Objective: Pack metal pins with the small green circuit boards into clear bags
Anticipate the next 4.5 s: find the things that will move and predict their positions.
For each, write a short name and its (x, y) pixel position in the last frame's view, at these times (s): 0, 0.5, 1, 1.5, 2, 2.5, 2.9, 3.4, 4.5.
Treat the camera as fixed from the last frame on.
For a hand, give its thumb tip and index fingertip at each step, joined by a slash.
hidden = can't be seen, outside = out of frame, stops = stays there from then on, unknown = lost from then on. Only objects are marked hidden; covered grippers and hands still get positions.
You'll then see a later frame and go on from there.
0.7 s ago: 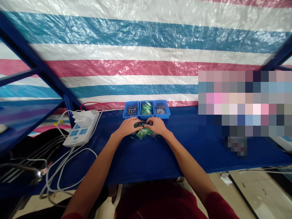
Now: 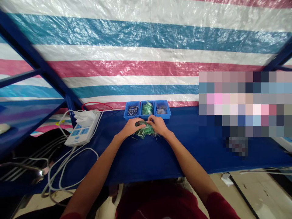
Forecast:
small green circuit board in clear bag: (146, 127) (144, 117) (145, 118) (145, 117) (144, 116) (146, 119) (144, 119) (144, 119) (145, 117)
left hand: (146, 126)/(145, 123) (144, 119)/(142, 116) (145, 121)/(143, 121) (142, 117)/(143, 118) (144, 118)/(142, 113) (145, 119)/(144, 118) (142, 116)/(143, 119) (143, 117)/(142, 116) (144, 118)/(141, 114)
right hand: (147, 122)/(148, 123) (149, 118)/(147, 115) (148, 118)/(148, 120) (149, 118)/(147, 118) (150, 120)/(145, 115) (148, 118)/(147, 121) (148, 119)/(146, 120) (150, 118)/(146, 117) (150, 117)/(147, 114)

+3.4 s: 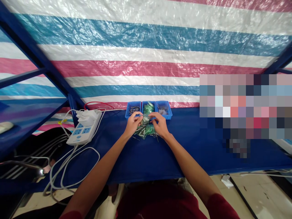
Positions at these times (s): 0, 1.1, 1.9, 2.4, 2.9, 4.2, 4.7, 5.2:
small green circuit board in clear bag: (146, 119) (147, 117) (146, 117) (145, 119) (148, 110) hidden hidden hidden
small green circuit board in clear bag: hidden hidden hidden hidden (151, 129) (148, 117) (146, 117) (146, 119)
left hand: (144, 117)/(144, 116) (145, 118)/(143, 114) (143, 116)/(144, 116) (142, 114)/(143, 118) (134, 112)/(136, 119) (149, 124)/(148, 117) (143, 116)/(144, 115) (145, 118)/(144, 121)

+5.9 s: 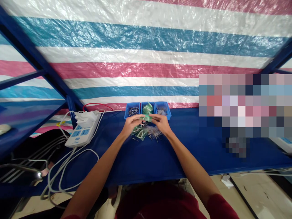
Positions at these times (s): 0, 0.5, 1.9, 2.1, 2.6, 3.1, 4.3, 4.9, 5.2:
small green circuit board in clear bag: (146, 117) (145, 118) (145, 118) (144, 117) (147, 118) (143, 114) (148, 110) stops
small clear plastic bag: hidden hidden hidden hidden hidden hidden (152, 128) (149, 125) (148, 122)
left hand: (142, 120)/(144, 118) (141, 118)/(141, 116) (140, 118)/(142, 116) (142, 119)/(143, 118) (143, 120)/(144, 118) (142, 113)/(140, 109) (145, 111)/(148, 109) (141, 116)/(143, 115) (146, 121)/(146, 118)
right hand: (151, 119)/(148, 117) (149, 118)/(147, 117) (150, 118)/(147, 117) (149, 119)/(148, 119) (150, 117)/(149, 116) (154, 114)/(151, 112) (149, 127)/(153, 127) (150, 123)/(150, 123) (149, 118)/(149, 119)

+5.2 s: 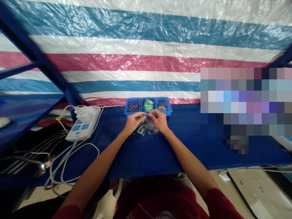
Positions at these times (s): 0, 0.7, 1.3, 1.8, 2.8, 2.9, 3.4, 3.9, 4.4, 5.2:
small clear plastic bag: (148, 118) (146, 117) (145, 116) (146, 116) (145, 114) (144, 115) (154, 118) (174, 105) (173, 102) hidden
left hand: (146, 117)/(146, 113) (143, 117)/(144, 114) (142, 115)/(142, 115) (143, 116)/(143, 116) (144, 115)/(142, 113) (143, 114)/(141, 111) (138, 112)/(139, 116) (141, 115)/(141, 119) (141, 115)/(141, 119) (143, 137)/(143, 120)
right hand: (149, 114)/(149, 115) (148, 116)/(148, 117) (148, 115)/(148, 116) (148, 115)/(147, 117) (149, 116)/(145, 112) (148, 117)/(144, 116) (152, 112)/(152, 115) (173, 103)/(171, 102) (173, 102)/(173, 101) (150, 135)/(151, 120)

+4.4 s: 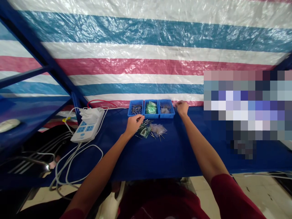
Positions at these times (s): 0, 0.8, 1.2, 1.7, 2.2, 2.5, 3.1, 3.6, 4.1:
metal pin: hidden hidden hidden hidden hidden (160, 121) (147, 117) stops
left hand: (145, 117)/(144, 120) (146, 139)/(146, 122) (148, 134)/(147, 120) (148, 131)/(145, 121) (148, 129)/(147, 120) (150, 122)/(152, 118) (146, 117)/(146, 118) (147, 118)/(147, 118) (145, 116)/(145, 120)
right hand: (176, 104)/(176, 104) (153, 137)/(154, 122) (154, 133)/(156, 119) (154, 130)/(157, 121) (160, 129)/(161, 130) (164, 123)/(163, 124) (150, 118)/(150, 118) stops

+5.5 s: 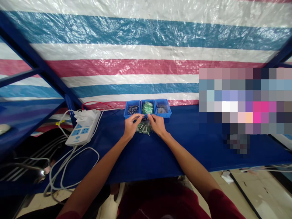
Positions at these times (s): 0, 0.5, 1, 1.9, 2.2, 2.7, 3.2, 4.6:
right hand: (148, 115)/(148, 122) (147, 118)/(147, 121) (148, 118)/(147, 120) (147, 117)/(147, 122) (149, 116)/(148, 115) (150, 116)/(147, 116) (150, 116)/(148, 117) (151, 119)/(149, 120)

